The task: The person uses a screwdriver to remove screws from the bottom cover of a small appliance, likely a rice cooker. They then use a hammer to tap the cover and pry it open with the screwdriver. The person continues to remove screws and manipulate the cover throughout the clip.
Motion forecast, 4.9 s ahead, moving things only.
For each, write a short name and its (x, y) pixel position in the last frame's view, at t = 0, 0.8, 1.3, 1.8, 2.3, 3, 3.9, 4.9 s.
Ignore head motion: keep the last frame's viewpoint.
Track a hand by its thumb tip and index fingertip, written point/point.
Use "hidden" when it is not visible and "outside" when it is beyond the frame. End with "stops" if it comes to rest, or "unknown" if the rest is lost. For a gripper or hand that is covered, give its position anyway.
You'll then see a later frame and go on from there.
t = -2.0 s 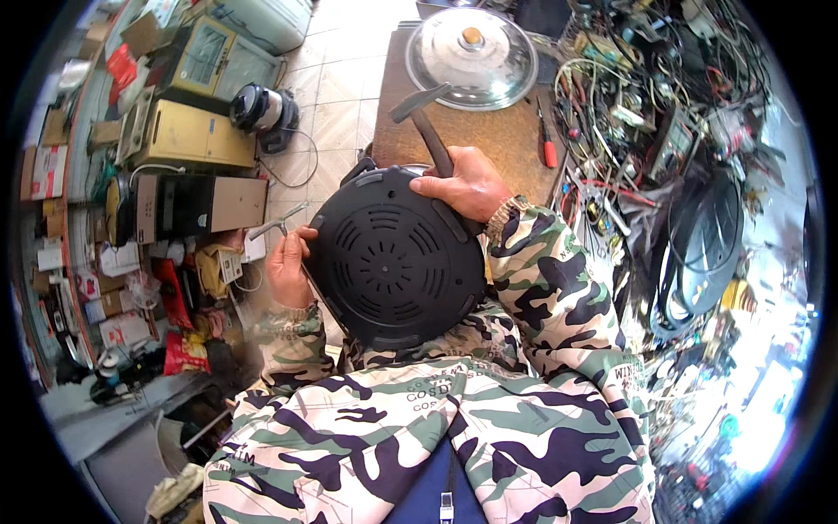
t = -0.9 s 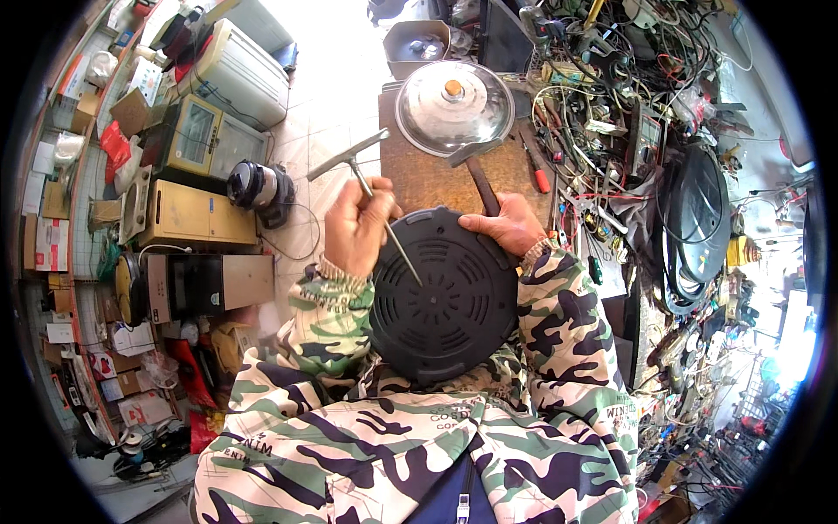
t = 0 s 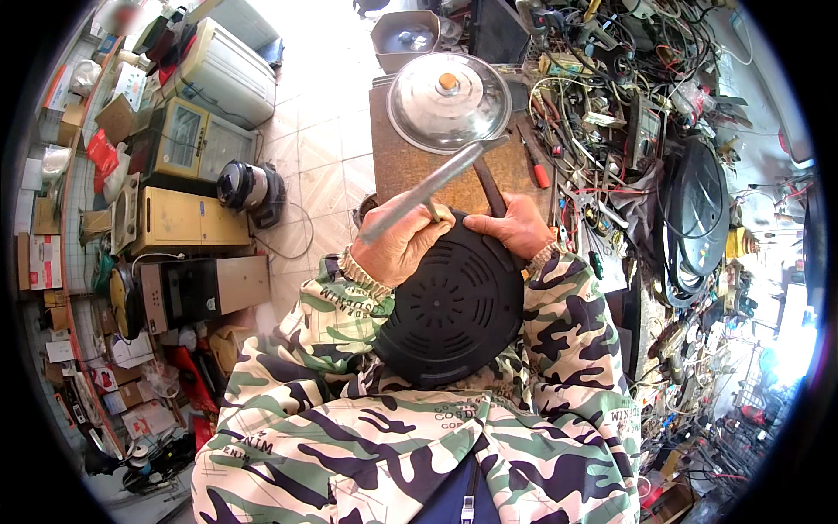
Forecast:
metal T-handle screwdriver: (429, 207) (453, 213) (465, 214) (467, 214) (501, 215) (468, 213) (452, 205) (445, 200)
hammer with dark handle: (487, 177) (496, 177) (580, 225) (553, 231) (607, 216) (511, 204) (543, 203) (530, 210)
left hand: (444, 223)/(445, 218) (456, 231)/(449, 222) (453, 230)/(447, 221) (451, 231)/(448, 222) (467, 238)/(457, 227) (440, 233)/(426, 223) (432, 226)/(422, 218) (429, 223)/(422, 214)
right hand: (467, 222)/(478, 217) (482, 210)/(495, 216) (586, 311)/(602, 281) (564, 319)/(586, 292) (604, 290)/(620, 281) (491, 248)/(502, 234) (558, 285)/(570, 251) (545, 299)/(558, 268)

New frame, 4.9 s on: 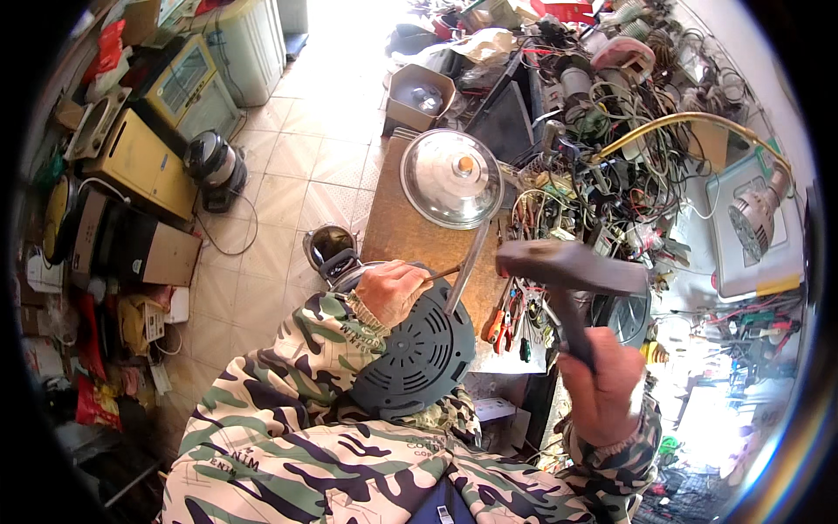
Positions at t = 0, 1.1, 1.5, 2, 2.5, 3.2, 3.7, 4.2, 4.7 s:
electric cooker with black vented base: (411, 343) (407, 346) (407, 343) (407, 345) (394, 340) (379, 317) (380, 310) (390, 323) (404, 338)
metal T-handle screwdriver: (449, 271) (451, 274) (458, 278) (473, 278) (437, 283) (461, 289) (465, 295) (445, 286) (519, 363)
hammer with dark handle: (567, 308) (565, 266) (504, 287) (489, 303) stops
left hand: (428, 285)/(426, 276) (428, 285)/(425, 277) (429, 289)/(423, 280) (431, 288)/(427, 277) (416, 293)/(408, 249) (373, 308)/(375, 272) (369, 310)/(373, 271) (369, 306)/(373, 271) (364, 297)/(367, 269)
right hand: (555, 361)/(566, 343) (558, 311)/(563, 309) (499, 303)/(505, 312) (514, 286)/(542, 213) (480, 292)/(481, 281) (509, 301)/(492, 283) (512, 296)/(502, 289) (485, 296)/(486, 288) (558, 389)/(550, 371)

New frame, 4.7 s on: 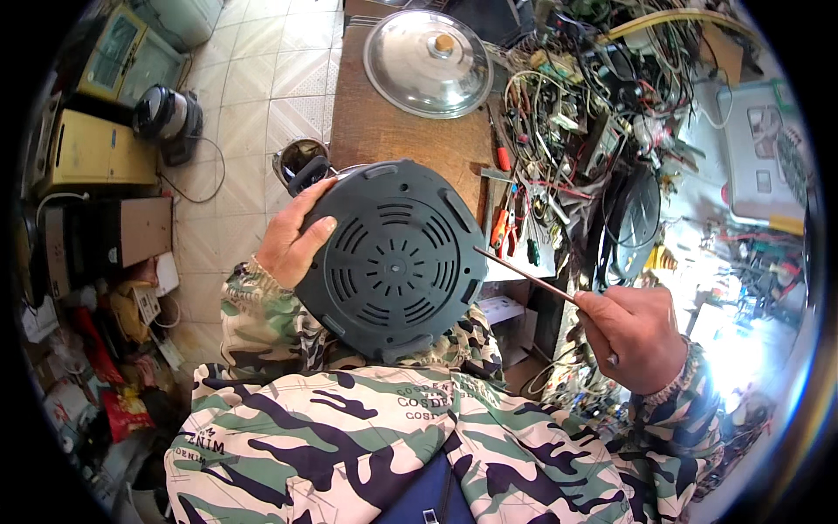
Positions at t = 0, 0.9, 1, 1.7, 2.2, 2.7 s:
metal T-handle screwdriver: (543, 286) (529, 306) (529, 304) (513, 299) (531, 300) (517, 299)
right hand: (593, 320)/(585, 298) (564, 335)/(570, 333) (563, 337)/(569, 334) (550, 338)/(557, 332) (562, 319)/(548, 300) (562, 345)/(559, 330)

